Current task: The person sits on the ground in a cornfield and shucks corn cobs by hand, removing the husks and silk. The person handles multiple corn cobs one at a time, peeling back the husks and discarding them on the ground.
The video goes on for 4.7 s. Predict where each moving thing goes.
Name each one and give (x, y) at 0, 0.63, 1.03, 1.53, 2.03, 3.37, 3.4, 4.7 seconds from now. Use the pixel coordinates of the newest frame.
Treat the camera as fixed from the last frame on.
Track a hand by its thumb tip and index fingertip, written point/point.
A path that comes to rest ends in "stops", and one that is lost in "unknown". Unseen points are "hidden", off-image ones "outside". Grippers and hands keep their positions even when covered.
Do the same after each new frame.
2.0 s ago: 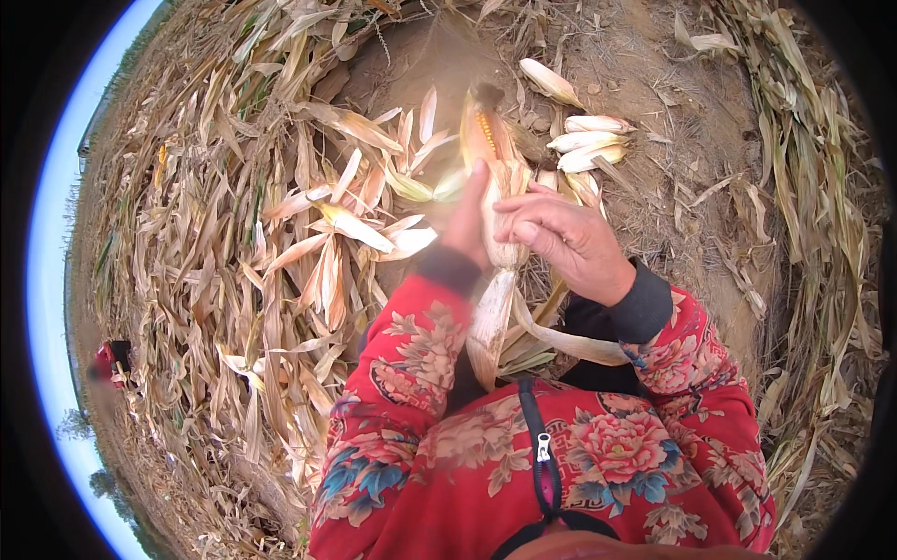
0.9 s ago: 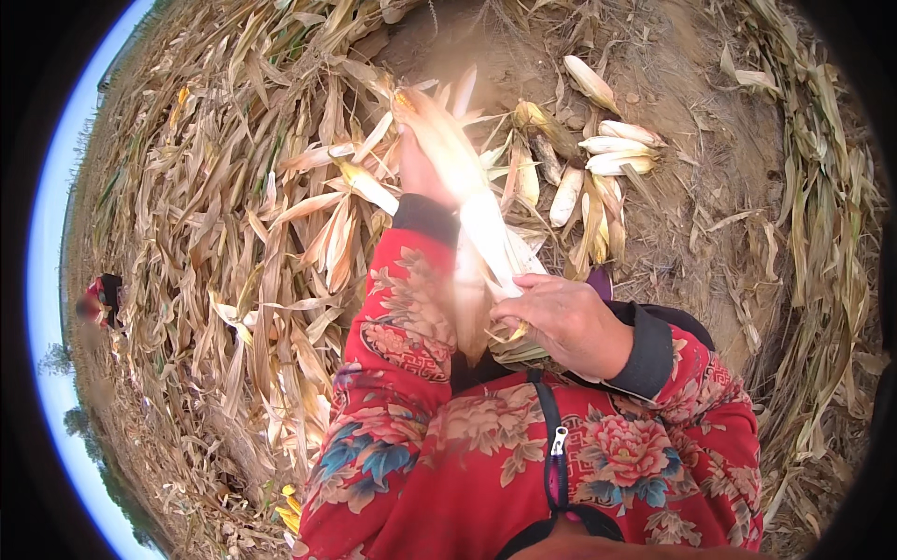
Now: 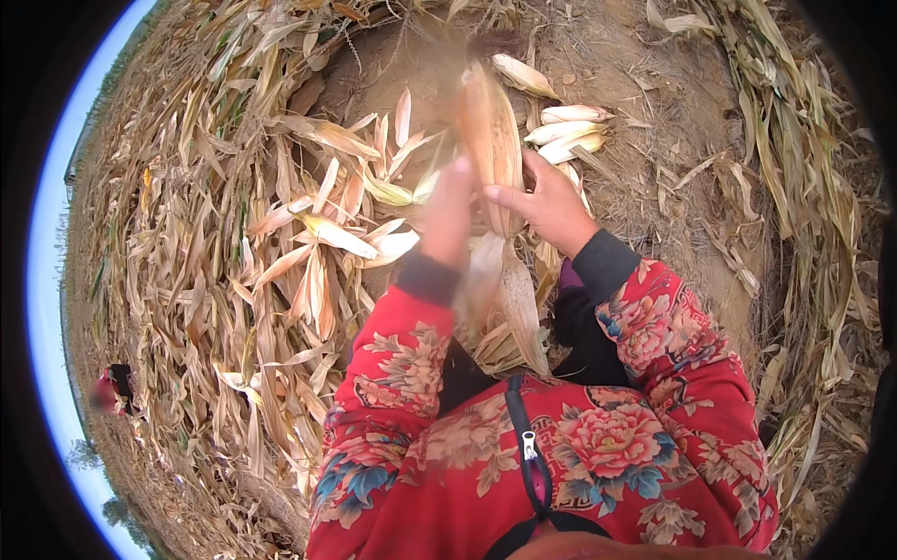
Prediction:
ear of yellow corn: (491, 151) (493, 157) (501, 159) (461, 153) (427, 153) (482, 167) (482, 167) (428, 159)
left hand: (458, 159)/(471, 151) (507, 180)/(485, 151) (530, 204)/(486, 156) (490, 172)/(467, 153) (427, 158)/(438, 155) (478, 181)/(481, 165) (475, 177)/(482, 165) (409, 153)/(437, 149)
right hand: (491, 191)/(502, 158) (512, 178)/(502, 158) (516, 181)/(506, 166) (527, 168)/(516, 145) (488, 306)/(471, 299) (525, 154)/(519, 139) (524, 153)/(519, 138) (512, 188)/(511, 178)

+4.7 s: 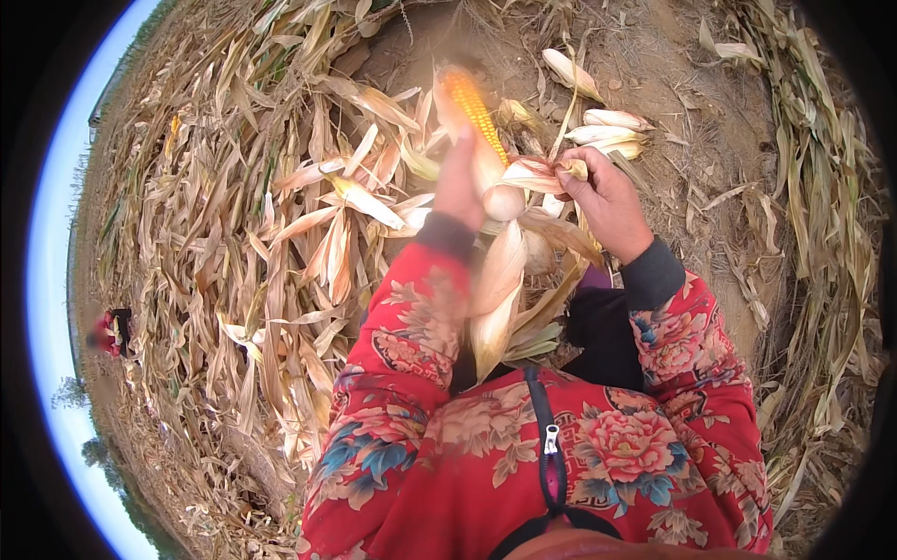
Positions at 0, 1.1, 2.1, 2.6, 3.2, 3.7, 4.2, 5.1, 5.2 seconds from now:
ear of yellow corn: (478, 136) (374, 139) (541, 162) (562, 159) (562, 154) (571, 149) (625, 121) (587, 135) (594, 142)
clump of brown corn silk: hidden hidden hidden hidden hidden hidden hidden (601, 72) (618, 80)
bunch of pale corn husks: (502, 280) (486, 213) (542, 302) (544, 299) (536, 288) (535, 268) (521, 216) (533, 243) (532, 242)
left hand: (460, 126)/(487, 128) (337, 138)/(368, 113) (510, 148)/(539, 150) (537, 155)/(542, 150) (535, 153)/(534, 141) (523, 151)/(523, 145) (517, 170)/(525, 143) (591, 209)/(551, 172) (591, 216)/(552, 177)
right hand: (560, 177)/(560, 167) (538, 200)/(543, 190) (563, 140)/(565, 120) (553, 149)/(560, 126) (563, 144)/(564, 115) (574, 143)/(572, 112) (654, 109)/(644, 88) (560, 130)/(588, 104) (584, 108)/(599, 97)

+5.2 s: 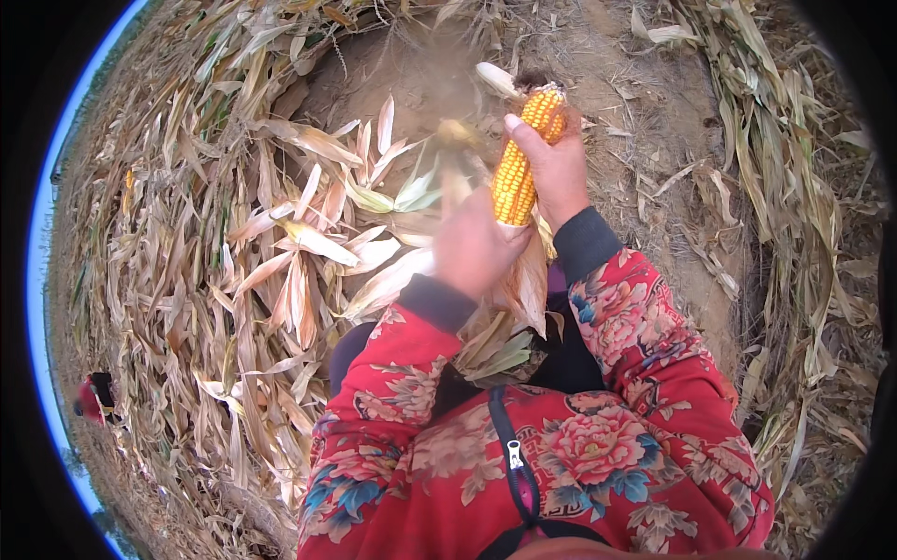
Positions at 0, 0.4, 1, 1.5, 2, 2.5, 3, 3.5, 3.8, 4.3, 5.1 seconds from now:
ear of yellow corn: (527, 154) (522, 169) (519, 169) (512, 184) (498, 179) (466, 160) (448, 168) (463, 173) (511, 194) (511, 200) (506, 228)
clump of brown corn silk: (544, 87) (529, 101) (570, 91) (621, 106) (484, 209) (751, 208) (755, 415) (705, 402) hidden hidden hidden
bunch of pale corn husks: (479, 263) (507, 279) (383, 247) (350, 243) (338, 248) (352, 235) (353, 234) (333, 235) (326, 229) (417, 119) (391, 123)
left hand: (535, 228)/(490, 195) (546, 234)/(524, 188) (506, 225)/(480, 170) (481, 222)/(474, 178) (470, 220)/(455, 177) (463, 211)/(428, 172) (442, 210)/(419, 177) (450, 213)/(425, 173) (475, 221)/(474, 176) (462, 203)/(449, 168) (444, 192)/(438, 175)
right hand: (512, 121)/(527, 108) (518, 118)/(515, 118) (586, 108)/(566, 105) (620, 98)/(605, 90) (488, 201)/(478, 184) (750, 192)/(739, 181) (742, 417)/(745, 407) (697, 418)/(698, 413) (730, 292)/(735, 270) (495, 216)/(507, 204) (496, 229)/(488, 227)

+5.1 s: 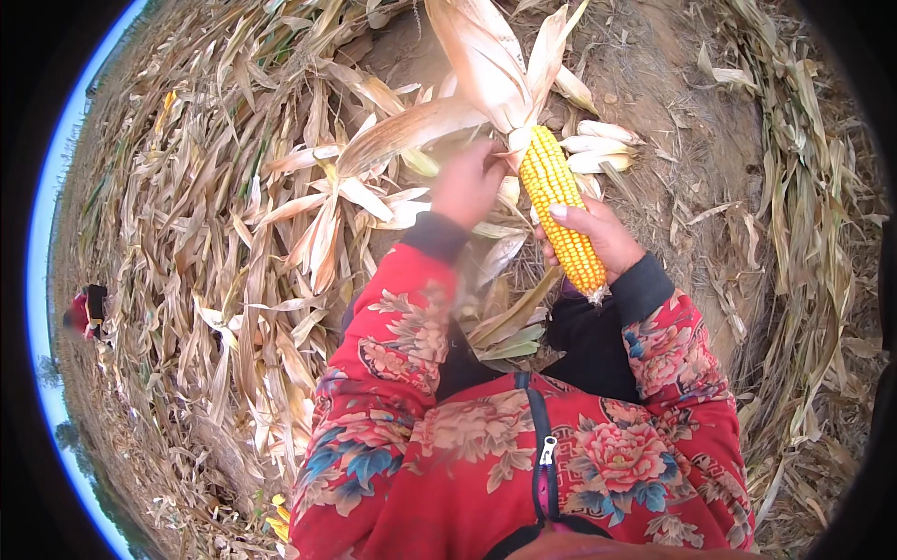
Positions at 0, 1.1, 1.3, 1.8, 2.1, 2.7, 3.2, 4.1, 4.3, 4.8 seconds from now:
ear of yellow corn: (561, 210) (587, 163) (573, 170) (543, 191) (515, 204) (494, 239) (585, 159) (593, 172) (592, 172) (577, 180)
bunch of pale corn husks: (474, 84) (481, 96) (469, 120) (460, 140) (416, 137) (367, 124) (323, 110) (473, 93) (464, 94) (485, 102)
left hand: (504, 164)/(501, 147) (446, 123)/(438, 110) (401, 110)/(387, 92) (480, 114)/(485, 120) (424, 135)/(423, 139) (382, 131)/(405, 138) (324, 100)/(341, 130) (494, 112)/(534, 112) (487, 109)/(514, 104) (512, 130)/(503, 105)
right hand: (554, 208)/(542, 207) (595, 188)/(613, 148) (588, 193)/(600, 155) (566, 217)/(569, 171) (531, 235)/(542, 192) (478, 267)/(488, 241) (564, 188)/(581, 154) (598, 178)/(608, 140) (601, 179)/(606, 139) (594, 189)/(590, 149)

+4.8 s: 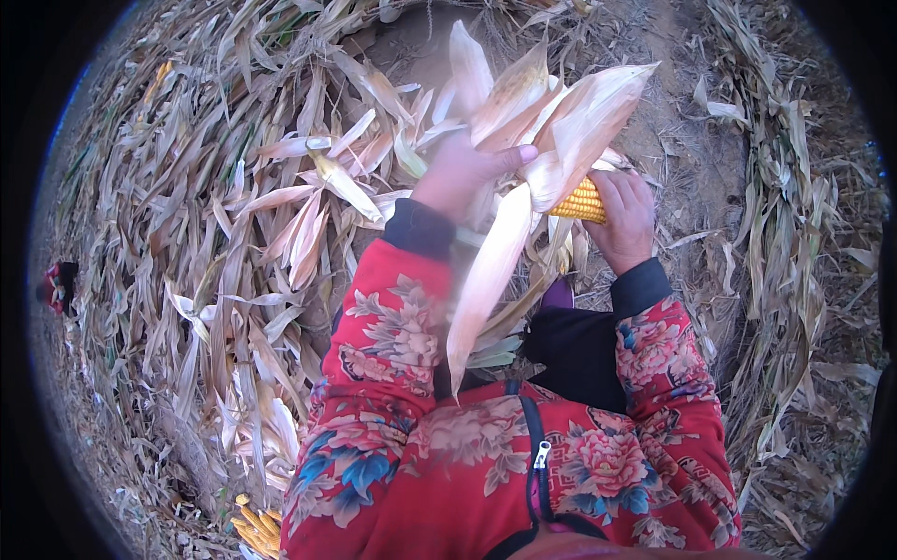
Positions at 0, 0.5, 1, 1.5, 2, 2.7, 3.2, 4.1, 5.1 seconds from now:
ear of yellow corn: (577, 199) (526, 217) (532, 254) (598, 196) (576, 203) (505, 249) (509, 299) (515, 234) (518, 263)
bunch of pale corn husks: (502, 112) (408, 121) (288, 135) (527, 125) (445, 107) (407, 117) (310, 118) (509, 118) (351, 111)
left hand: (528, 144)/(517, 117) (434, 122)/(438, 126) (305, 116)/(319, 125) (544, 164)/(555, 168) (499, 112)/(494, 89) (422, 127)/(440, 126) (326, 102)/(341, 114) (517, 160)/(485, 111) (366, 104)/(368, 121)
right hand: (592, 209)/(594, 171) (527, 248)/(542, 210) (528, 265)/(519, 250) (571, 214)/(582, 181) (549, 224)/(569, 188) (491, 268)/(494, 251) (505, 309)/(491, 300) (514, 268)/(534, 238) (528, 250)/(510, 250)

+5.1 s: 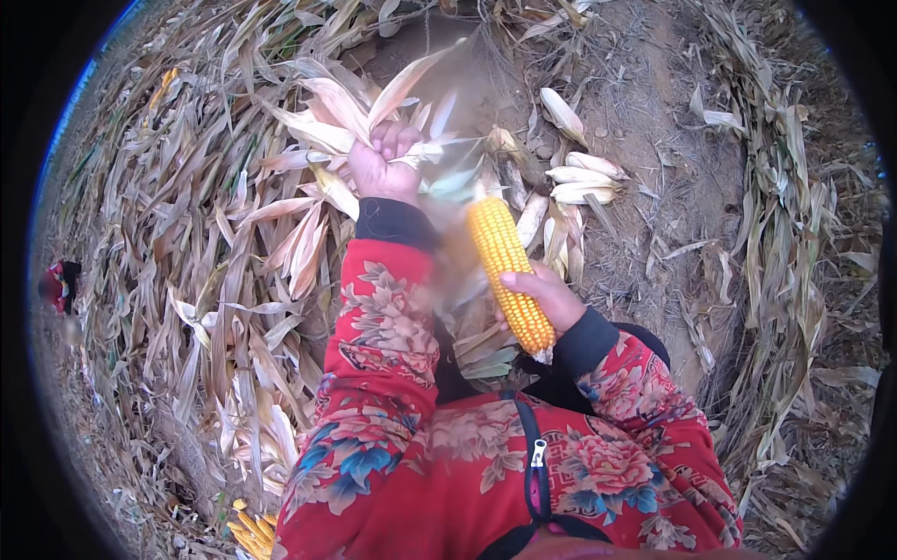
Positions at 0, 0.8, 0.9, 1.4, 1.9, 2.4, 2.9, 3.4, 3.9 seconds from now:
ear of yellow corn: (509, 273) (565, 197) (539, 206) (512, 240) (499, 250) (495, 261) (540, 216) (455, 173) (285, 490)
bunch of pale corn husks: (350, 123) (319, 192) stops
pale corn husk leaf with stem: hidden (573, 142) (550, 142) (465, 112) (427, 142) (421, 129) (369, 137) stops
left hand: (363, 118)/(363, 135) (387, 135)/(357, 128) (460, 143)/(463, 155) (468, 133)/(488, 133) (421, 133)/(438, 147) (432, 120)/(453, 144) (473, 142)/(443, 140) (479, 189)/(459, 133) (292, 495)/(274, 480)
right hand: (517, 261)/(501, 260) (563, 233)/(582, 194) (548, 242)/(569, 195) (512, 279)/(516, 229) (489, 285)/(507, 247) (473, 280)/(479, 263) (521, 221)/(523, 212) (525, 225)/(525, 212) (510, 244)/(507, 235)

